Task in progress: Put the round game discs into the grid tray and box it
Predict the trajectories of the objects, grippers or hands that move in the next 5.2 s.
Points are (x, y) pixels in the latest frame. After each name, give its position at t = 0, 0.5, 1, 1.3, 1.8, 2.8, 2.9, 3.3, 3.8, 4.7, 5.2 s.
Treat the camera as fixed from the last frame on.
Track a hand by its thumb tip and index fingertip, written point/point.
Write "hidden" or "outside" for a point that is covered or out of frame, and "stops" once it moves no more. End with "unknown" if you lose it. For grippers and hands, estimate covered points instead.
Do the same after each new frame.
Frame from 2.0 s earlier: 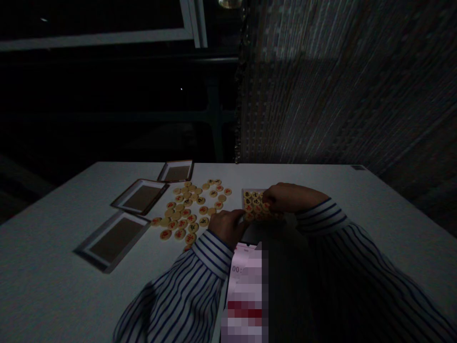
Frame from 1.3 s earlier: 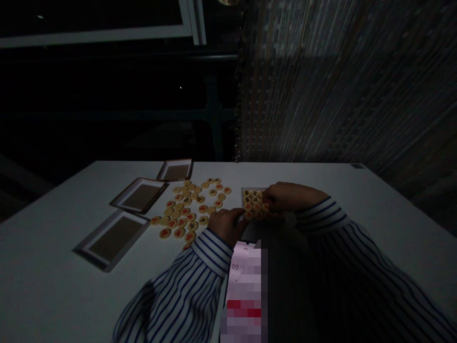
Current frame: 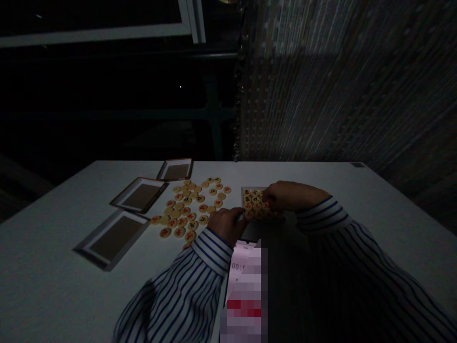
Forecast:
left hand: (246, 219)/(244, 210) (246, 219)/(244, 210) (237, 207)/(234, 200) (220, 194)/(217, 191) (199, 184)/(199, 184) (156, 191)/(161, 194) (154, 191)/(159, 195) (148, 193)/(153, 194) (154, 199)/(156, 201) (180, 237)/(179, 226) (181, 239)/(180, 229)
right hand: (274, 205)/(269, 206) (271, 194)/(267, 195) (269, 189)/(265, 191) (268, 189)/(265, 191) (267, 184)/(260, 183) (254, 178)/(247, 171) (251, 179)/(244, 171) (231, 182)/(226, 175) (188, 200)/(183, 196) (189, 219)/(188, 219) (188, 221)/(188, 221)

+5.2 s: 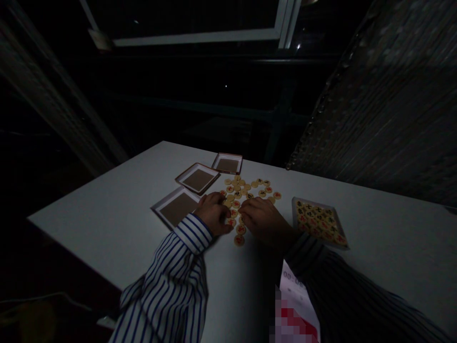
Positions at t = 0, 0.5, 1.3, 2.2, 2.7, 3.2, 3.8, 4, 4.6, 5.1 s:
round wooden disc with red character: (231, 222) (232, 218) (235, 203) (246, 197) (252, 196) (280, 196) (306, 193) (309, 200) (313, 211) (316, 215)
left hand: (231, 228)/(230, 219) (232, 224)/(230, 215) (236, 209)/(234, 199) (244, 197)/(244, 193) (249, 194)/(247, 190) (277, 193)/(273, 188) (301, 190)/(296, 185) (304, 197)/(300, 191) (305, 209)/(304, 203) (309, 213)/(307, 209)
right hand: (243, 214)/(240, 214) (243, 213)/(240, 212) (246, 206)/(240, 203) (250, 196)/(244, 192) (269, 195)/(259, 186) (299, 205)/(288, 193) (327, 197)/(316, 188) (335, 196)/(323, 187) (320, 210)/(308, 206) (316, 216)/(304, 210)

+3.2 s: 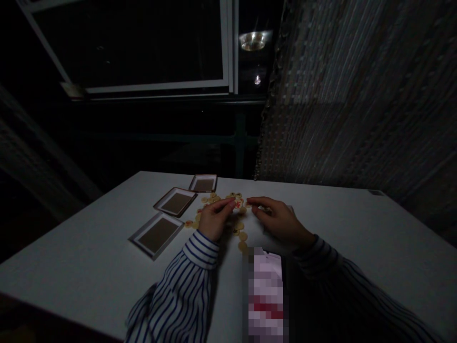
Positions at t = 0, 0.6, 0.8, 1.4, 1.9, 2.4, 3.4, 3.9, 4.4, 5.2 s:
round wooden disc with red character: (238, 204) (258, 198) (261, 204) (266, 212) (267, 214) stops
left hand: (236, 202)/(235, 199) (256, 197)/(254, 193) (259, 202)/(258, 198) (262, 212)/(263, 207) (265, 214)/(264, 211) (267, 217)/(261, 213) (265, 214)/(260, 211) (266, 216)/(260, 212) (264, 214)/(257, 210) (266, 215)/(261, 213)
right hand: (253, 208)/(246, 201) (274, 199)/(267, 193) (279, 197)/(271, 191) (272, 210)/(265, 208) (270, 215)/(263, 213) stops

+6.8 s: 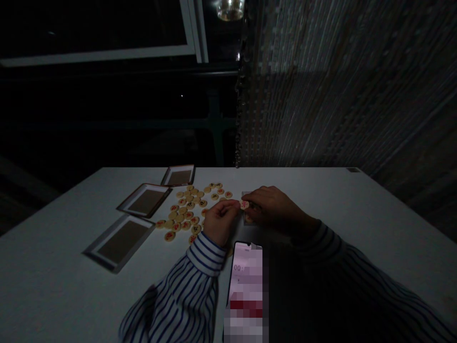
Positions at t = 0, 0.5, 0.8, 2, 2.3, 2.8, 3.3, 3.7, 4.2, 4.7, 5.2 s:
round wooden disc with red character: (244, 204) (250, 199) (259, 196) (276, 202) (275, 204) (276, 205) (275, 206) hidden hidden hidden hidden
left hand: (240, 206)/(239, 203) (248, 217)/(245, 207) (249, 225)/(247, 209) (246, 224)/(245, 212) stops
right hand: (246, 208)/(242, 202) (254, 204)/(247, 196) (261, 200)/(256, 193) (278, 206)/(274, 203) (278, 207)/(273, 202) (279, 209)/(274, 204) (280, 209)/(274, 204) stops

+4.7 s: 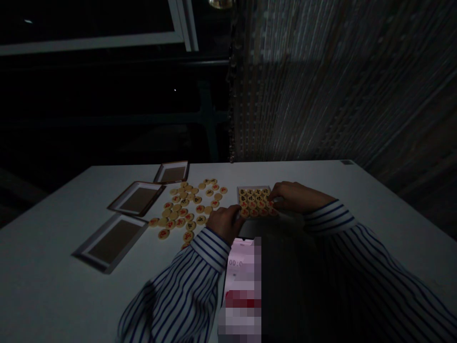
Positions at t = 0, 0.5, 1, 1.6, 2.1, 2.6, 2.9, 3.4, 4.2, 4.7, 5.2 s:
left hand: (242, 218)/(240, 208) (241, 219)/(240, 207) (239, 208)/(236, 202) (217, 190)/(217, 190) (185, 191)/(186, 193) (160, 193)/(164, 195) (167, 199)/(168, 197) (181, 212)/(182, 203) (187, 222)/(190, 210) (190, 221)/(192, 210) (191, 222)/(193, 211)
right hand: (277, 205)/(269, 201) (277, 205)/(269, 200) (275, 183)/(272, 183) (275, 176)/(272, 176) (268, 180)/(264, 180) (242, 184)/(240, 181) (207, 190)/(205, 188) (200, 200)/(194, 198) (199, 217)/(193, 213) (200, 216)/(194, 214) (200, 208)/(196, 209)

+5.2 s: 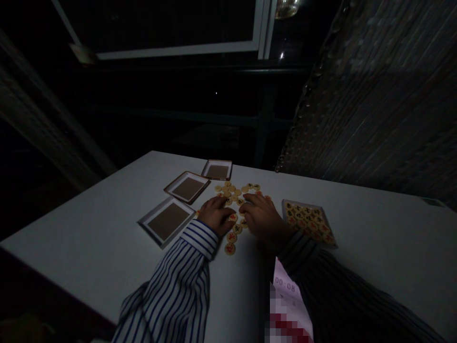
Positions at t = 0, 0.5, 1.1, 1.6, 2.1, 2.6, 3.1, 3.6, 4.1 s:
round wooden disc with red character: (233, 217) (233, 213) (233, 205) (238, 207) (251, 210) (272, 207) (292, 206) (295, 216) (298, 218)
left hand: (232, 223)/(234, 212) (234, 217)/(235, 208) (233, 211)/(235, 201) (239, 212)/(240, 201) (252, 217)/(252, 205) (272, 211)/(271, 202) (292, 211)/(290, 202) (294, 222)/(294, 211) (295, 222)/(292, 212)
right hand: (246, 212)/(240, 211) (246, 210)/(241, 211) (250, 209)/(242, 208) (264, 197)/(254, 196) (301, 197)/(285, 194) (317, 195)/(300, 195) (330, 193)/(313, 193) (314, 207)/(302, 204) (302, 214)/(295, 214)

